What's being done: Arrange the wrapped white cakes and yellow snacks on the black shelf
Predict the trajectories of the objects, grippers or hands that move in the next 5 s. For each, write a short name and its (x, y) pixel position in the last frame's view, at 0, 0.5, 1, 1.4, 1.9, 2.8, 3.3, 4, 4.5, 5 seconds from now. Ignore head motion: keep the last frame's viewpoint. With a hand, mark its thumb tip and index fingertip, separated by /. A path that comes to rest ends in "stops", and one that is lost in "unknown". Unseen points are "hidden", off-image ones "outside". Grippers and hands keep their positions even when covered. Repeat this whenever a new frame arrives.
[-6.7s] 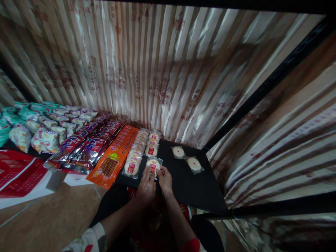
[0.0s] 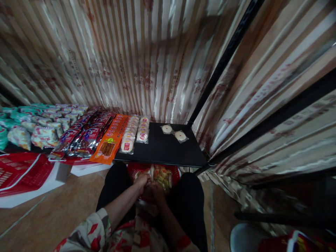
wrapped white cake with red label: (151, 174) (152, 175) (155, 171) (159, 167) (158, 168) (159, 168) (156, 161) (156, 154) (154, 154) (150, 156)
left hand: (151, 178)/(149, 177) (150, 176)/(151, 175) (152, 173)/(152, 172) (150, 164)/(149, 164) (150, 167)/(149, 166) (152, 171)/(152, 168) (148, 162)/(148, 160) (148, 152)/(149, 151) (149, 155)/(149, 151) (147, 157)/(148, 154)
right hand: (148, 183)/(150, 188) (150, 183)/(153, 178) unknown

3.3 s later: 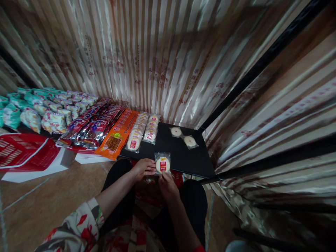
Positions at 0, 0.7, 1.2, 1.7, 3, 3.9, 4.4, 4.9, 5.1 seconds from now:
wrapped white cake with red label: (163, 165) (163, 157) (162, 157) (157, 159) (158, 153) (156, 148) (156, 145) stops
left hand: (154, 164)/(154, 163) (155, 155)/(156, 154) (156, 157)/(157, 154) (154, 159)/(155, 156) (146, 148)/(147, 150) (144, 146)/(146, 146) (143, 144)/(146, 145) (144, 143)/(146, 143) (146, 145)/(148, 145)
right hand: (162, 171)/(164, 169) (161, 164)/(163, 163) (159, 163)/(163, 161) (159, 161)/(160, 159) (159, 154)/(163, 154) (157, 148)/(159, 148) (157, 145)/(159, 144) stops

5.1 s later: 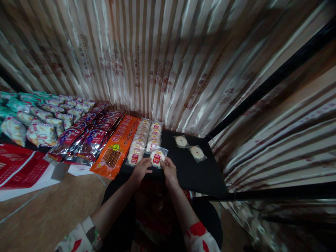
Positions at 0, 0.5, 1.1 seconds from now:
wrapped white cake with red label: (158, 157) (152, 153) (152, 151)
left hand: (150, 161)/(152, 160) (153, 168)/(156, 161) (153, 169)/(155, 160)

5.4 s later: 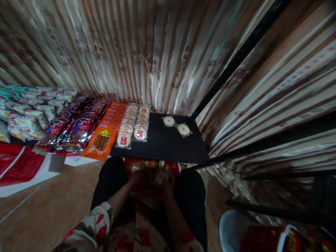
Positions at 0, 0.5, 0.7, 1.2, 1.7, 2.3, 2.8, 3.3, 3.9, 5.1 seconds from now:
wrapped white cake with red label: (161, 177) (156, 177) (154, 176) (151, 175) (151, 168) (150, 169) (144, 161) (143, 147) (142, 141) (141, 139)
right hand: (165, 178)/(170, 173) (160, 176)/(160, 173) (158, 175)/(156, 171) (155, 175)/(154, 168) (157, 168)/(158, 163) (157, 164)/(156, 159) (147, 163)/(147, 159) (145, 148)/(146, 144) (145, 141)/(145, 138) (145, 142)/(146, 138)

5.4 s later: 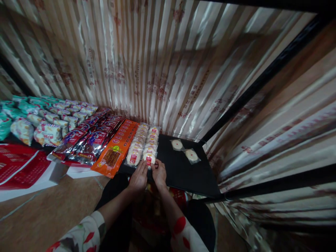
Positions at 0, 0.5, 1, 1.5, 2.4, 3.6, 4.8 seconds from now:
wrapped white cake with red label: (177, 144) (177, 144) (177, 144) (175, 147) (176, 158) (167, 136) (166, 134)
left hand: (145, 175)/(149, 165) (167, 169)/(172, 163) (177, 155)/(179, 150) unknown
right hand: (154, 164)/(154, 160) (176, 159)/(175, 154) (182, 146)/(184, 142) (178, 150)/(177, 147) (185, 164)/(184, 158) (170, 139)/(170, 139) (171, 141)/(172, 138)

